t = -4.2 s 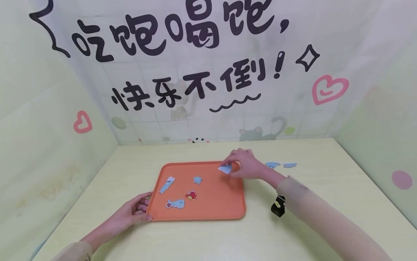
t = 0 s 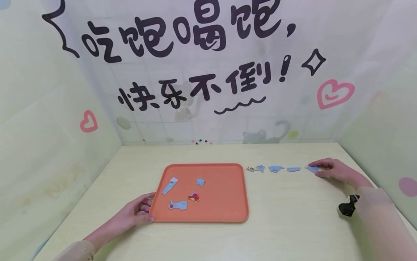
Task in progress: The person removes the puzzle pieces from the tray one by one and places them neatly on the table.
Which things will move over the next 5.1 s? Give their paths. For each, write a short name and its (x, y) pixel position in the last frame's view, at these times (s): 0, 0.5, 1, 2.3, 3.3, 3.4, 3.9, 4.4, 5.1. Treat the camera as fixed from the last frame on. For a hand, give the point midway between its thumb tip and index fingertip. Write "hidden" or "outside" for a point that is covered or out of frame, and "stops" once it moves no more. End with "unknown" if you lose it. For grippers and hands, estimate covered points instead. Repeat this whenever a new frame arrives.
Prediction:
small star-shaped blue puzzle piece: (200, 182) (200, 182) (200, 182) (200, 182) (200, 182) (200, 182) (200, 184) (203, 184) (226, 177)
right hand: (303, 168) (298, 158) (262, 143) (200, 161) (190, 185) (191, 185) (192, 185) (196, 185) (217, 178)

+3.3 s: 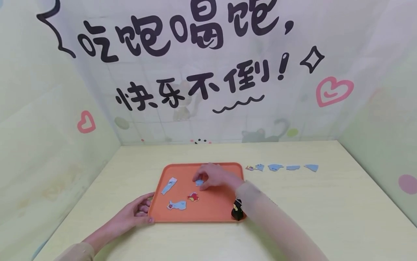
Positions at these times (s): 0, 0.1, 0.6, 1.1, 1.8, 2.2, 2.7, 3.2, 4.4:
small star-shaped blue puzzle piece: (199, 183) (199, 183) (199, 183) (202, 183) (225, 176) (240, 175) (251, 179) (254, 186) (254, 187)
right hand: (189, 185) (190, 185) (190, 185) (194, 185) (216, 177) (231, 176) (243, 180) (246, 187) (246, 188)

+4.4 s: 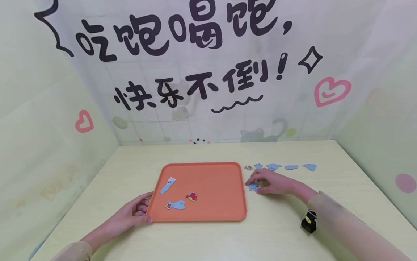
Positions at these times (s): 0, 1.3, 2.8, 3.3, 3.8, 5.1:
red and yellow puzzle piece: (192, 196) (192, 196) (193, 196) (198, 193) (213, 181) (262, 179)
right hand: (245, 188) (207, 178) (185, 199) (190, 194) (204, 183) (253, 180)

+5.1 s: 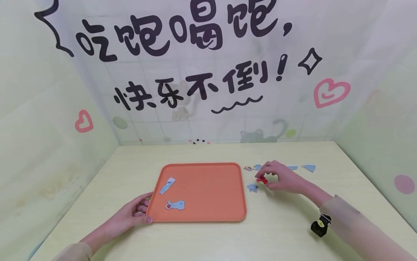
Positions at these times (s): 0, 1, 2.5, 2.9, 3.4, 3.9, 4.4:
red and yellow puzzle piece: (261, 180) (269, 187) stops
right hand: (253, 180) (261, 187) (261, 187) (255, 174) (234, 165) (204, 176) (182, 191)

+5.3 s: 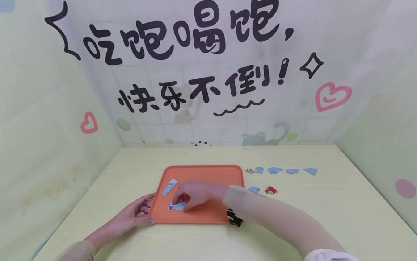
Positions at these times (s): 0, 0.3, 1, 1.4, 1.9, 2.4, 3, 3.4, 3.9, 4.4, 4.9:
blue puzzle piece with a red spot: (177, 207) (181, 205) (197, 189) (210, 180) (227, 174) (250, 173) (273, 175) (284, 179) (289, 186) (290, 188) (292, 189)
right hand: (173, 207) (177, 204) (193, 189) (206, 180) (223, 175) (244, 174) (269, 176) (278, 180) (283, 186) (285, 188) (286, 189)

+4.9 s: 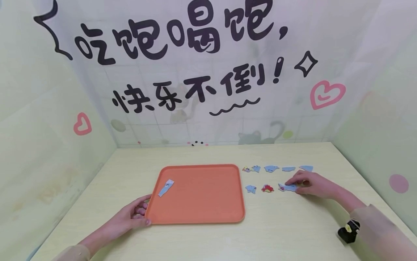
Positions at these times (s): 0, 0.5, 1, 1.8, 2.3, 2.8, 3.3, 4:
right hand: (283, 187) (283, 187) (283, 187) (246, 164) (207, 166) (178, 176) (162, 184) (165, 188)

